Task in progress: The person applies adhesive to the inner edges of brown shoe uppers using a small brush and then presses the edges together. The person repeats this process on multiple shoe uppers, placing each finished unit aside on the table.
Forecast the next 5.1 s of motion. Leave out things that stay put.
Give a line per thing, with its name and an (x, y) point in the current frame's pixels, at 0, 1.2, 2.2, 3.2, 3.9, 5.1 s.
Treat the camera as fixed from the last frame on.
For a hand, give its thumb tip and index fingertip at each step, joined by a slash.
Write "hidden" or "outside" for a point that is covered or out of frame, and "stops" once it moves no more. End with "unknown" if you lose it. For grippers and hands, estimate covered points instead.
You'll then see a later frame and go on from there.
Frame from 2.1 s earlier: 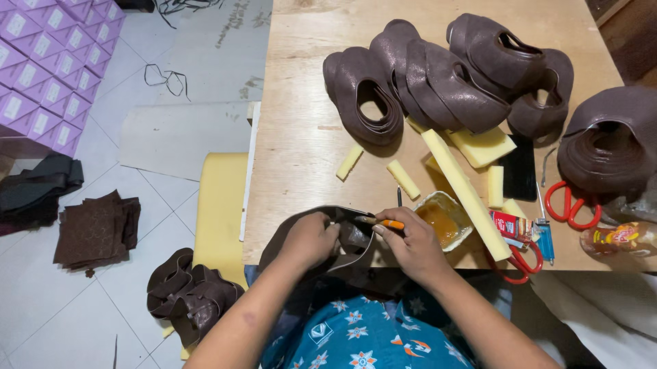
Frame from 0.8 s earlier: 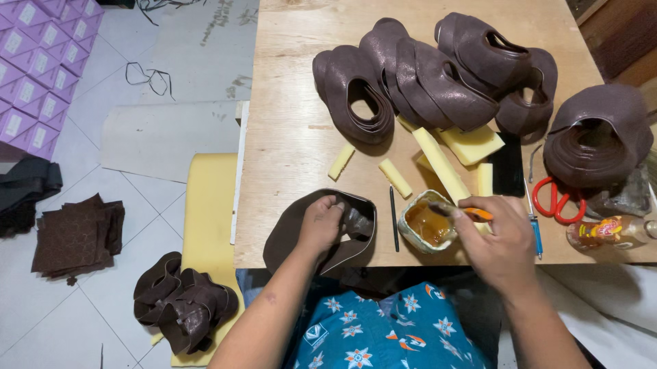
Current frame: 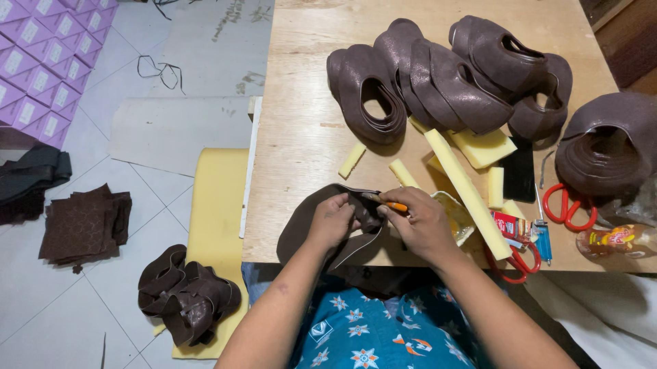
orange-handled glue brush: (384, 202) (389, 223) (376, 219) (379, 221) (381, 207) (383, 210)
brown leather shoe upper: (328, 230) (330, 230) (315, 216) (321, 217) (317, 206) (316, 214)
left hand: (354, 205)/(359, 197) (349, 205)/(358, 203) (339, 217)/(349, 222) (346, 217)/(351, 219) (340, 193)/(344, 191) (341, 194)/(344, 194)
right hand: (381, 210)/(384, 199) (393, 232)/(387, 220) (377, 224)/(378, 214) (384, 229)/(384, 219) (385, 215)/(387, 204) (387, 219)/(389, 210)

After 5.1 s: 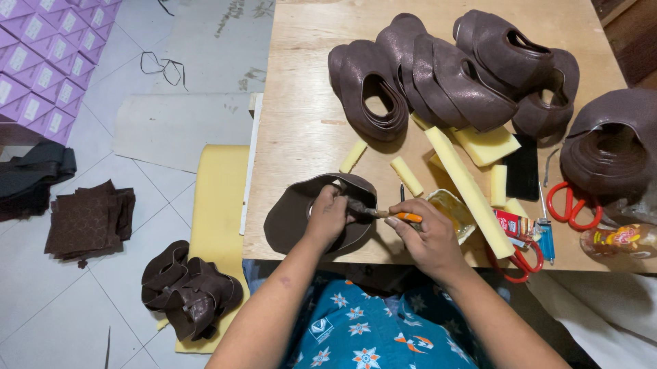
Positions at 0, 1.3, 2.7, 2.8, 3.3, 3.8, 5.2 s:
orange-handled glue brush: (386, 214) (383, 185) (388, 202) (392, 205) (423, 221) (467, 201) (551, 211)
brown leather shoe upper: (320, 215) (304, 188) (347, 154) (358, 153) (357, 155) (361, 143) (381, 176)
left hand: (345, 197)/(348, 196) (338, 193)/(335, 193) (367, 207)/(346, 200) (366, 212)/(334, 205) (366, 213)/(345, 186) (342, 201)/(338, 179) (341, 213)/(333, 192)
right hand: (390, 224)/(392, 215) (371, 193)/(374, 191) (371, 198)/(371, 198) (374, 199)/(375, 200) (422, 190)/(412, 191) (452, 206)/(463, 193) (553, 207)/(563, 205)

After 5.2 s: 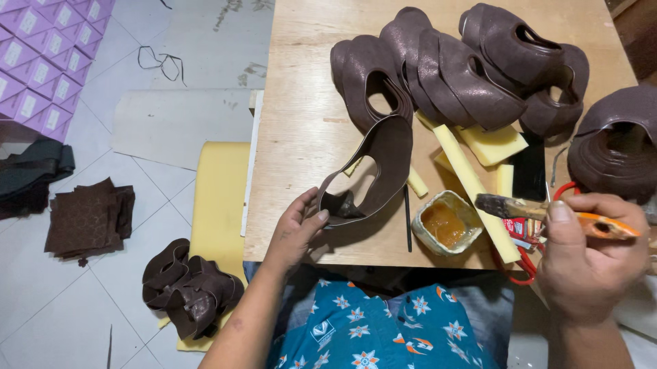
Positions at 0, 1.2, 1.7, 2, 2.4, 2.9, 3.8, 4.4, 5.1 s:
orange-handled glue brush: (549, 214) (350, 198) (347, 207) (348, 205) (356, 200) (347, 191) (352, 185) stops
brown leather shoe upper: (368, 174) (356, 169) (348, 166) (345, 165) (335, 159) (308, 148) (359, 151) (273, 159) (269, 174)
left hand: (324, 214)/(318, 191) (313, 218)/(323, 201) (316, 215)/(325, 197) (321, 218)/(330, 205) (315, 218)/(313, 190) (322, 217)/(312, 192) (378, 216)/(384, 189) (330, 201)/(317, 193) (331, 190)/(313, 171)
right hand: (551, 211)/(563, 208) (361, 191)/(359, 191) (346, 213)/(345, 201) (356, 203)/(352, 196) (362, 201)/(365, 194) (348, 195)/(350, 186) (344, 216)/(340, 193) (356, 191)/(355, 178) (358, 193)/(352, 181)

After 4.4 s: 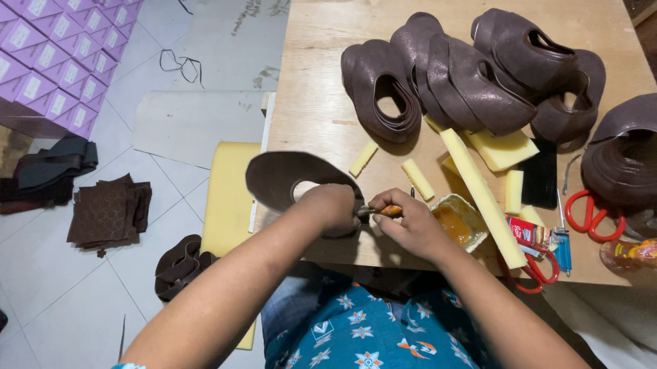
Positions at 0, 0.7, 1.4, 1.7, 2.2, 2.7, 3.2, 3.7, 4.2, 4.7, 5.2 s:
orange-handled glue brush: (378, 210) (377, 213) (373, 215) (377, 208) (374, 200) (390, 205) (451, 202) (478, 222) (529, 229) (505, 222) (365, 214)
brown leather shoe upper: (303, 187) (298, 197) (301, 205) (309, 198) (316, 202) (321, 214) (341, 256) (369, 238) (369, 235) (375, 248) (372, 251)
left hand: (353, 227)/(341, 218) (354, 215)/(338, 196) (342, 208)/(336, 192) (342, 213)/(347, 197) (343, 218)/(354, 195) (351, 219)/(351, 174) (356, 230)/(343, 197) (358, 197)/(338, 193) (357, 210)/(341, 194) (362, 223)/(341, 211) (359, 226)/(341, 203)
right hand: (379, 220)/(378, 207) (381, 222)/(375, 209) (380, 227)/(376, 210) (376, 216)/(379, 202) (375, 196)/(382, 185) (393, 212)/(394, 198) (459, 204)/(464, 190) (478, 222)/(486, 214) (542, 219)/(540, 215) (532, 218)/(519, 214) (365, 219)/(366, 211)

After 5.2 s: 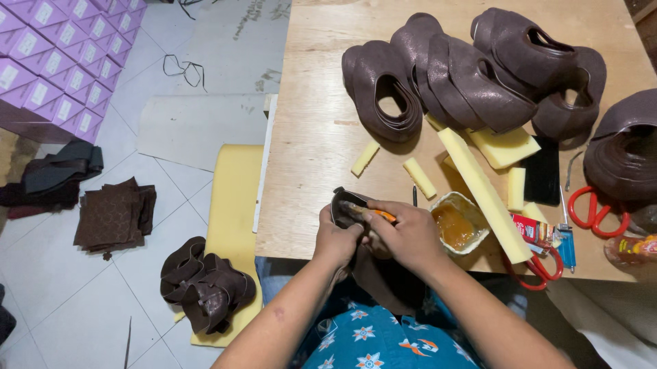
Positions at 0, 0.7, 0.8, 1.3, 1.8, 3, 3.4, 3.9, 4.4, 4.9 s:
orange-handled glue brush: (370, 212) (370, 201) (376, 205) (359, 190) (346, 210) (359, 197) (348, 217) (341, 212) (300, 205) (267, 215)
brown leather shoe upper: (378, 251) (367, 245) (367, 243) (364, 242) (363, 241) (352, 235) (347, 243) (320, 240) (280, 239) (265, 210)
left hand: (364, 225)/(343, 202) (355, 224)/(329, 199) (352, 222)/(328, 197) (353, 215)/(331, 188) (352, 224)/(328, 190) (345, 217)/(319, 197) (345, 233)/(318, 207) (303, 199)/(285, 187) (237, 171)/(264, 185) (219, 189)/(249, 199)
right hand: (370, 218)/(370, 210) (380, 202)/(375, 198) (385, 203)/(381, 198) (371, 193)/(365, 191) (352, 210)/(352, 206) (362, 211)/(366, 197) (346, 228)/(348, 214) (344, 220)/(343, 208) (315, 221)/(312, 205) (276, 232)/(277, 213)

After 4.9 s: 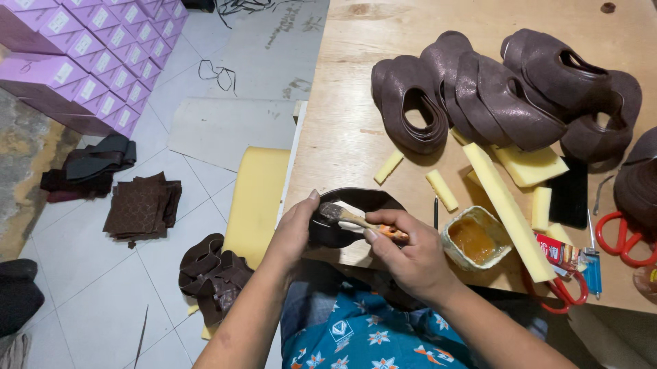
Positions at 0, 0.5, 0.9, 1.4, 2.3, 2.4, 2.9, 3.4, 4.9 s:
orange-handled glue brush: (363, 222) (428, 189) (468, 196) (513, 258) (547, 273) (557, 276) (553, 246) (454, 236) (520, 219)
brown leather shoe upper: (354, 218) (331, 198) (312, 85) (356, 5) stops
brown leather shoe upper: (414, 105) (414, 105) (414, 105) (414, 105) (401, 103) (399, 100) (334, 152) (340, 190) (350, 222)
left hand: (313, 196)/(331, 206) (259, 188)/(287, 191) (277, 109)/(292, 113) (343, 3)/(350, 25) (400, 124)/(370, 121) (395, 129)/(364, 120) (354, 150)/(356, 150) (384, 189)/(387, 179) (382, 224)/(378, 195)
right hand: (373, 239)/(371, 222) (455, 216)/(448, 192) (485, 232)/(482, 207) (516, 268)/(513, 260) (557, 301)/(562, 287) (568, 303)/(572, 287) (617, 264)/(589, 250) (435, 191)/(432, 195) (525, 205)/(514, 199)

